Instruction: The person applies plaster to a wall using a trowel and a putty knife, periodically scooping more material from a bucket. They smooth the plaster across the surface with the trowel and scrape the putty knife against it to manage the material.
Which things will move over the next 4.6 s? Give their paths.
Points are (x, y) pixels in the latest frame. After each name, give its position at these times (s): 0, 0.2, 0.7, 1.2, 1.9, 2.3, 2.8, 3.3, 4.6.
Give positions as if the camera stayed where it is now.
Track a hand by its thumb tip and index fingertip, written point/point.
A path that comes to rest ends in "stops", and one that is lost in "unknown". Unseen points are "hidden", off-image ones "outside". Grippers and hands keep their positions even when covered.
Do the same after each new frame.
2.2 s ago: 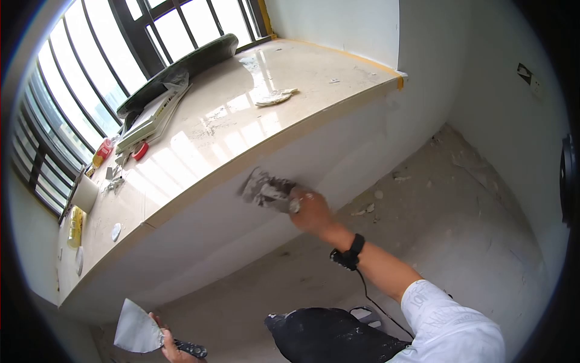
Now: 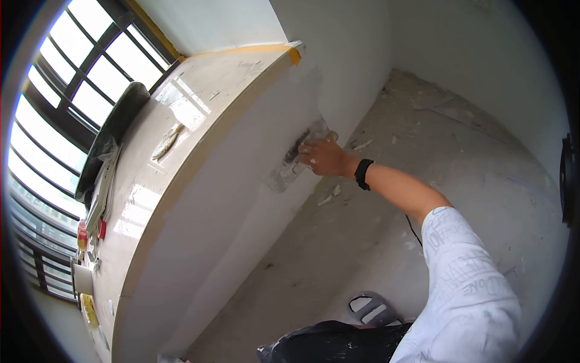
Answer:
rectangular steel plastering trowel: (299, 154) (304, 178) (316, 158) (292, 144) (274, 209) (304, 121) (208, 297) (256, 202) (186, 345)
wide putty knife with black handle: (169, 359) outside outside outside outside outside outside outside hidden
left hand: (185, 361)/(197, 361) outside outside outside outside outside outside outside unknown
right hand: (310, 167)/(306, 167) (311, 184)/(308, 182) (334, 153)/(333, 150) (308, 150)/(307, 147) (288, 218)/(287, 217) (314, 133)/(313, 131) (227, 292)/(220, 286) (269, 218)/(261, 211) (192, 336)/(191, 336)

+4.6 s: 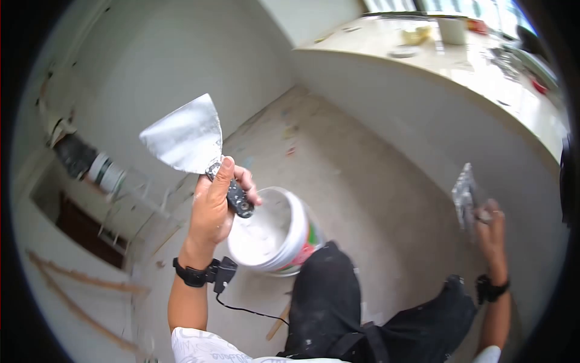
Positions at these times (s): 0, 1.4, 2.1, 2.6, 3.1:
rectangular steel plastering trowel: (467, 201) (365, 149) (333, 159) (321, 201) (362, 170)
wide putty knife with black handle: (192, 145) (285, 227) (238, 211) (300, 188) (295, 187)
left hand: (229, 164)/(239, 170) (276, 226)/(276, 232) (225, 229)/(232, 233) (283, 224)/(279, 205) (283, 222)/(282, 202)
right hand: (482, 218)/(482, 216) (388, 158)/(388, 148) (356, 156)/(354, 127) (315, 187)/(304, 191) (365, 167)/(343, 182)

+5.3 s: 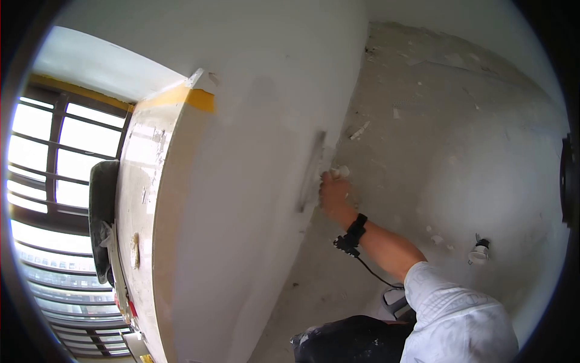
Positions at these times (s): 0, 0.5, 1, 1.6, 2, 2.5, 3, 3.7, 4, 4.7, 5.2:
rectangular steel plastering trowel: hidden (306, 243) (290, 260) (271, 281) (293, 258) (236, 302) (294, 247) (309, 174) (316, 132) (246, 318) (259, 293)

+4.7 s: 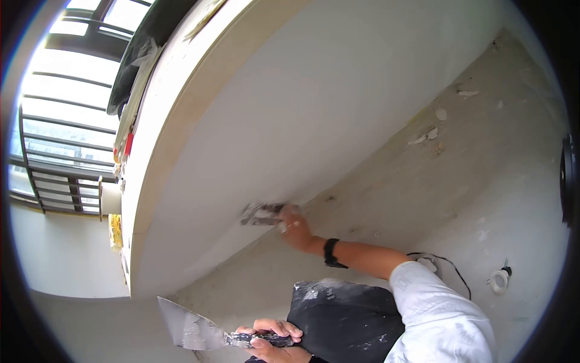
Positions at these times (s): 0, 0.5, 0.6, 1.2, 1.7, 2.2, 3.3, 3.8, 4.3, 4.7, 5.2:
rectangular steel plastering trowel: (266, 214) (316, 184) (312, 173) (445, 72) (367, 115) (236, 245) (207, 293) (219, 275) (185, 300) (260, 234) (277, 211)
wide putty knife with black handle: (201, 330) (203, 342) (202, 346) (202, 337) (211, 322) (205, 339) (213, 309) (186, 284) (188, 302) (175, 291) (161, 314)
left hand: (256, 343)/(258, 327) (251, 353)/(253, 338) (252, 357)/(252, 341) (257, 357)/(260, 338) (269, 337)/(267, 321) (256, 347)/(249, 335) (217, 315)/(231, 318) (204, 300)/(217, 303) (207, 310)/(197, 307) (195, 303)/(194, 298) (176, 323)/(179, 315)
right hand: (278, 221)/(280, 217) (329, 199)/(322, 189) (320, 196)/(314, 186) (448, 81)/(450, 76) (377, 131)/(381, 127) (252, 248)/(246, 241) (215, 295)/(204, 296) (211, 293)/(230, 277) (214, 317)/(190, 292) (272, 256)/(262, 241) (284, 230)/(283, 220)

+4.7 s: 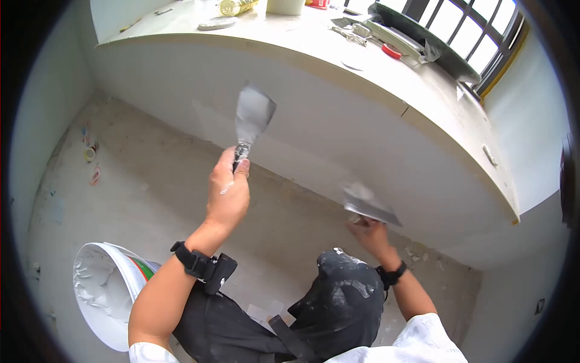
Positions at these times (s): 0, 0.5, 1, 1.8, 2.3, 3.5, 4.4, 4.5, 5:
rectangular steel plastering trowel: (371, 208) (323, 198) (386, 162) (365, 178) (339, 212) (385, 192) (361, 182) (348, 185) (378, 183)
wide putty knife with black handle: (252, 120) (244, 105) (218, 113) (233, 118) (223, 115) (224, 119) (82, 241) (106, 288) (131, 285)
left hand: (248, 161)/(248, 154) (264, 154)/(259, 149) (234, 148)/(237, 150) (251, 154)/(250, 149) (245, 156)/(246, 147) (237, 158)/(238, 149) (77, 283)/(70, 283) (103, 323)/(98, 323) (113, 292)/(112, 294)
right hand: (348, 227)/(354, 211) (309, 212)/(315, 206) (356, 187)/(363, 179) (355, 197)/(358, 190) (326, 228)/(333, 225) (375, 212)/(380, 209) (352, 199)/(355, 192) (341, 202)/(344, 195) (367, 207)/(369, 200)

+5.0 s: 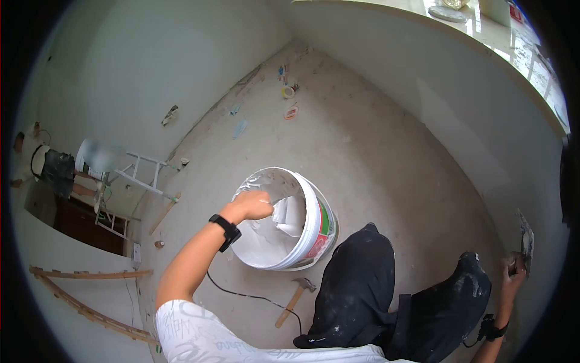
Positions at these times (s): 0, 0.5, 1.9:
rectangular steel plastering trowel: (525, 245) (492, 185) (491, 164)
wide putty knife with black handle: (286, 212) (226, 181) (218, 197)
left hand: (267, 210)/(264, 210) (208, 215)/(207, 210) (249, 222)/(255, 223)
right hand: (504, 263)/(510, 257) (484, 235)/(480, 192) (485, 185)/(485, 172)

